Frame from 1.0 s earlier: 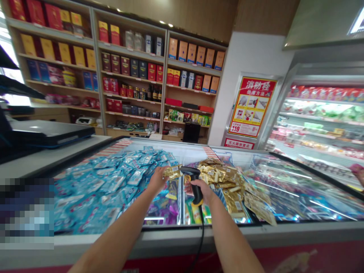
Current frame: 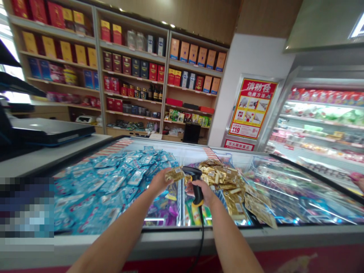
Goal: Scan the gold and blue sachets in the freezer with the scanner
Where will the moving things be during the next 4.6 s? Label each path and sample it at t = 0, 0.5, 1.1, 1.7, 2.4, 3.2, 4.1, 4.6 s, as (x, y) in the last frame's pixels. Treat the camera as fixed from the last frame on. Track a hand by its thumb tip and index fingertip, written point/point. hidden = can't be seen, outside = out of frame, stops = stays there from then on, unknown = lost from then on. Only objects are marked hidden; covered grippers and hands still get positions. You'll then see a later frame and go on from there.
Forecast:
black and yellow barcode scanner: (196, 184) (185, 181) (202, 172) (197, 173) (196, 175) (193, 176) stops
blue sachet: hidden hidden hidden hidden (178, 171) (177, 174) (169, 163) (171, 164)
left hand: (171, 180)/(172, 170) (161, 170)/(164, 165) (167, 173)/(170, 166) (173, 168)/(175, 168) (172, 176)/(172, 167) (176, 177)/(177, 170) (168, 169)/(164, 165) (167, 170)/(165, 166)
right hand: (192, 182)/(189, 183) (181, 178)/(177, 179) (200, 169)/(199, 169) (193, 169)/(192, 170) (193, 171)/(191, 171) (189, 173)/(187, 170) (185, 175)/(184, 174) (187, 174)/(185, 173)

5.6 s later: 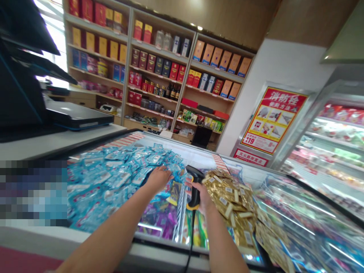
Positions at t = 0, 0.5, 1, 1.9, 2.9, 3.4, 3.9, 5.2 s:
blue sachet: hidden (176, 178) (168, 168) (181, 179) hidden hidden hidden hidden
left hand: (173, 178)/(172, 176) (172, 185)/(173, 173) (166, 163)/(161, 169) (176, 176)/(178, 171) (171, 167)/(169, 165) (170, 169)/(169, 165) (173, 172)/(173, 166) (176, 165)/(176, 161)
right hand: (193, 183)/(191, 179) (194, 182)/(192, 178) (191, 187)/(186, 186) (191, 184)/(188, 183) (194, 183)/(190, 182) (191, 185)/(189, 184) (191, 184)/(189, 183) (191, 180)/(190, 180)

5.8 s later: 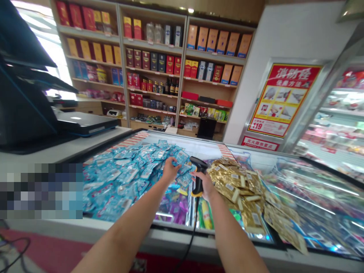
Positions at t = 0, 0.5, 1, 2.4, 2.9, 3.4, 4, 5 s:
black and yellow barcode scanner: (199, 176) (199, 175) (199, 175) hidden hidden hidden (194, 180) (195, 183)
blue sachet: hidden hidden hidden hidden (185, 172) (182, 168) (177, 164) hidden
left hand: (180, 165)/(177, 162) (180, 166)/(177, 163) (181, 166)/(178, 163) (162, 184)/(165, 170) (181, 171)/(181, 165) (179, 169)/(177, 163) (178, 168)/(172, 156) (173, 166)/(167, 156)

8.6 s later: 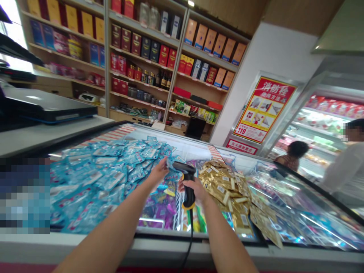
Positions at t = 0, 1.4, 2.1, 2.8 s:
blue sachet: hidden hidden (165, 163) (171, 170)
left hand: (172, 169)/(170, 156) (158, 163)/(150, 155) (162, 163)/(160, 159) (170, 166)/(169, 162)

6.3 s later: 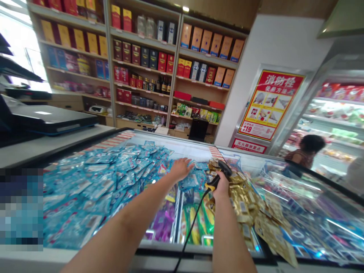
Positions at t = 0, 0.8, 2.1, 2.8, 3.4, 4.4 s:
black and yellow barcode scanner: (220, 175) (185, 179) (184, 196) stops
blue sachet: hidden (173, 153) hidden (168, 173) hidden hidden
left hand: (193, 165)/(191, 160) (170, 153)/(170, 153) unknown
right hand: (217, 170)/(217, 173) (184, 175)/(183, 174) (181, 192)/(180, 192) (183, 191)/(181, 191) (182, 193)/(180, 190) (181, 193)/(178, 190)

